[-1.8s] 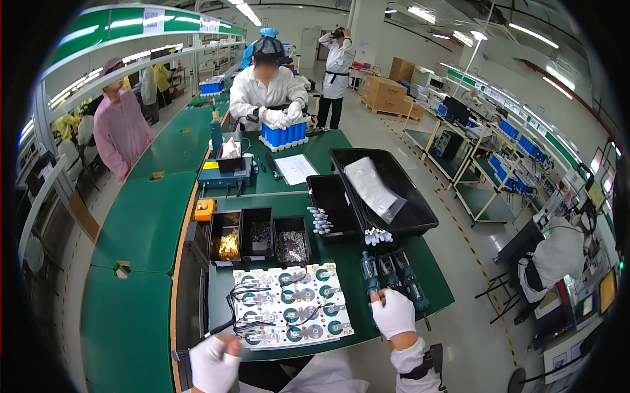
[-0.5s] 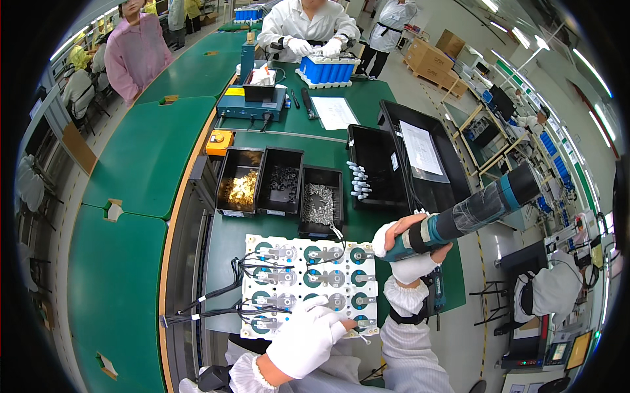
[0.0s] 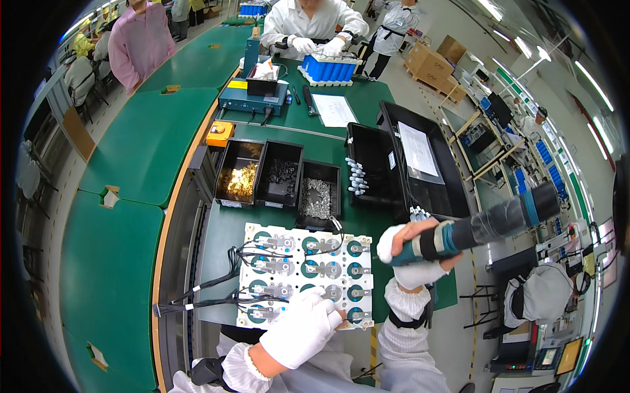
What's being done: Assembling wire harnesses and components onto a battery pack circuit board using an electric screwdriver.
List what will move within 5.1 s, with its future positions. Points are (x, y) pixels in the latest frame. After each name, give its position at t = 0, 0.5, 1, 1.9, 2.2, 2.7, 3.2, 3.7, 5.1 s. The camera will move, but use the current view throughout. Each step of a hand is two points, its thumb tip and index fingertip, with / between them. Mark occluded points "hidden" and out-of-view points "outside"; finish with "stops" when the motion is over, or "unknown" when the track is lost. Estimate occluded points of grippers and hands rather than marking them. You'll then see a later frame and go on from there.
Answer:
teal and black electric screwdriver: (471, 232) (461, 251) (473, 277) (475, 311) (472, 326) (390, 275) (385, 268) stops
thin black wire with white-sleeved ring terminal: (350, 321) (353, 318) (353, 320) (350, 317) (350, 317) (316, 295) (318, 291) (293, 297) hidden
left hand: (337, 327)/(338, 318) (343, 327)/(342, 316) (339, 328)/(339, 321) (328, 326)/(337, 316) (330, 325)/(339, 316) (300, 279)/(298, 276) (315, 294)/(317, 288) (308, 286)/(293, 275) (316, 317)/(336, 295)
right hand: (469, 251)/(409, 238) (443, 275)/(386, 252) (446, 304)/(406, 279) (426, 320)/(394, 319) (414, 348)/(379, 325) (383, 310)/(395, 302) (372, 303)/(377, 286) (334, 305)/(338, 295) (332, 316)/(337, 306)

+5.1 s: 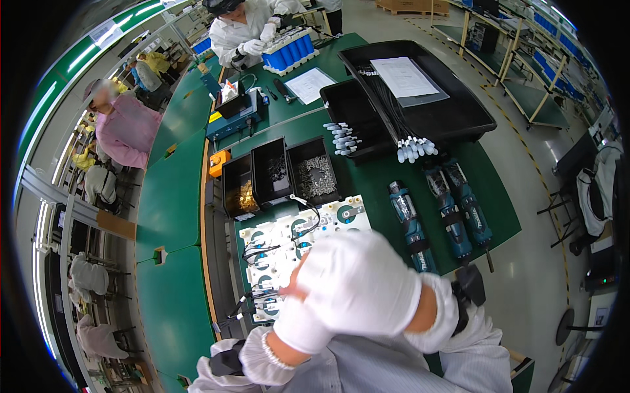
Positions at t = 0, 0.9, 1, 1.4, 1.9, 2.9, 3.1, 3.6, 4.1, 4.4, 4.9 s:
left hand: (333, 296)/(341, 268) (282, 153)/(280, 150) (303, 150)/(301, 147) (360, 157)/(347, 150) (335, 283)/(306, 294) (356, 292)/(359, 280) (356, 291)/(357, 281) (351, 289)/(348, 281) (352, 295)/(356, 292) (346, 296)/(363, 289) (350, 295)/(359, 285)
right hand: (303, 296)/(306, 285) (413, 260)/(412, 260) (410, 260)/(412, 259) (426, 266)/(433, 264) (430, 262)/(392, 257) (393, 281)/(397, 273) (396, 281)/(389, 277) (403, 277)/(388, 278) (391, 283)/(385, 276) (392, 277)/(386, 270) (387, 282)/(383, 276)

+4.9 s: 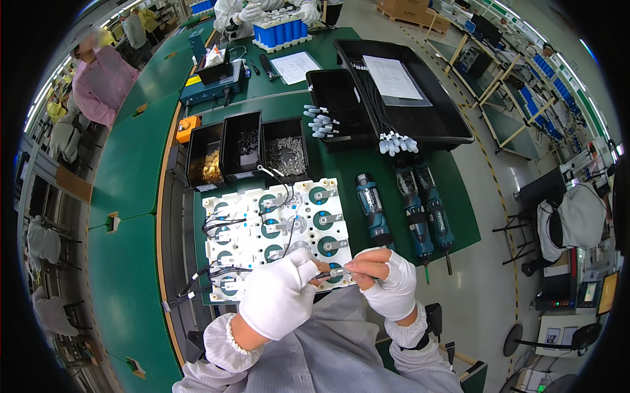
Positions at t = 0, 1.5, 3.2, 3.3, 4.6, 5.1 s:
black cable with sleeved terminal: (329, 274) (333, 279) (269, 293) (270, 292) (292, 285) (292, 285)
left hand: (312, 282)/(323, 272) (315, 289)/(324, 279) (217, 288)/(212, 291) (220, 289)/(215, 292) (227, 300)/(227, 299) (274, 216)/(268, 234)
right hand: (351, 271)/(350, 264) (355, 281)/(346, 273) (365, 277)/(361, 275) (367, 277)/(363, 275) (388, 149)/(394, 139) (283, 392)/(285, 389)

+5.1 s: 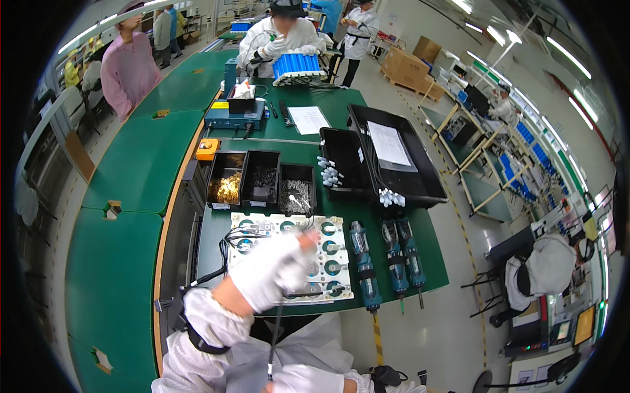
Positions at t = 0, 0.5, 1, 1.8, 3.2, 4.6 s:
black cable with sleeved terminal: (277, 324) (233, 352) (234, 347) (232, 345) (240, 363) (250, 273)
left hand: (306, 232)/(298, 245) (306, 264)/(296, 251) (325, 256)/(317, 250) (324, 258)/(318, 261) (307, 270)/(312, 270) (327, 274)/(326, 269)
right hand: outside (344, 273)/(352, 264) (345, 268)/(342, 263) (341, 269)/(338, 260) (353, 272)/(344, 269) (352, 266)/(355, 255)

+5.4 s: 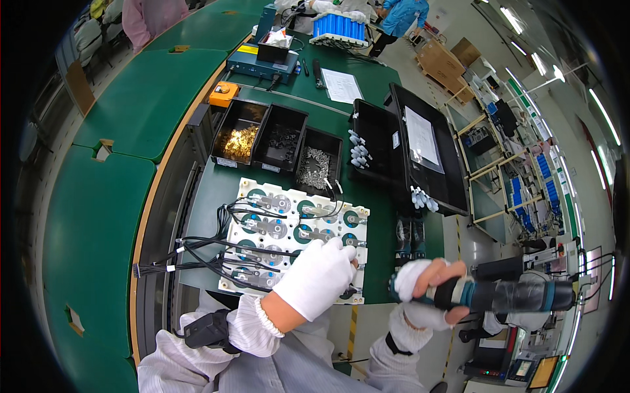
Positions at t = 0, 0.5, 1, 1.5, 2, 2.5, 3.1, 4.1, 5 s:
teal and black electric screwdriver: (484, 295) (461, 214) (461, 231) (464, 265) (488, 310) (474, 300) (417, 262) (406, 265) (406, 265)
black cable with sleeved terminal: (266, 251) (268, 252) (267, 249) (271, 252) (272, 251) (282, 249) (300, 259) stops
left hand: (345, 275)/(345, 267) (351, 272)/(346, 269) (351, 272)/(348, 268) (351, 274)/(349, 270) (353, 289)/(350, 286) (348, 295)/(348, 290) unknown
right hand: (468, 313)/(439, 276) (452, 227)/(415, 225) (451, 261)/(409, 243) (420, 271)/(403, 250) (462, 327)/(433, 284) (421, 311)/(402, 283) (395, 283)/(412, 272) (358, 245)/(361, 239) (247, 316)/(248, 309)

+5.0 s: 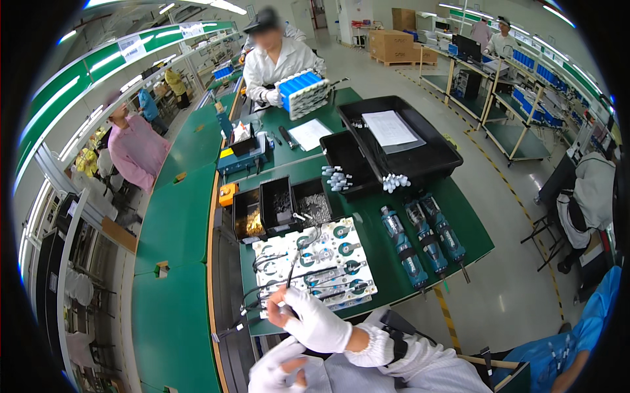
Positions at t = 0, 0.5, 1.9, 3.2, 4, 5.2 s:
black cable with sleeved terminal: (291, 273) (276, 314) (294, 342) (270, 302) (281, 346) (279, 347)
left hand: (297, 364)/(298, 350) (281, 235)/(279, 243) (333, 240)/(331, 242) (293, 220)/(285, 224) (334, 249)/(332, 244) (338, 252)/(334, 250)
right hand: (271, 326)/(271, 321) (324, 381)/(318, 378) (350, 233)/(350, 226) (354, 252)/(344, 247) (353, 237)/(352, 231) (368, 244)/(355, 244)

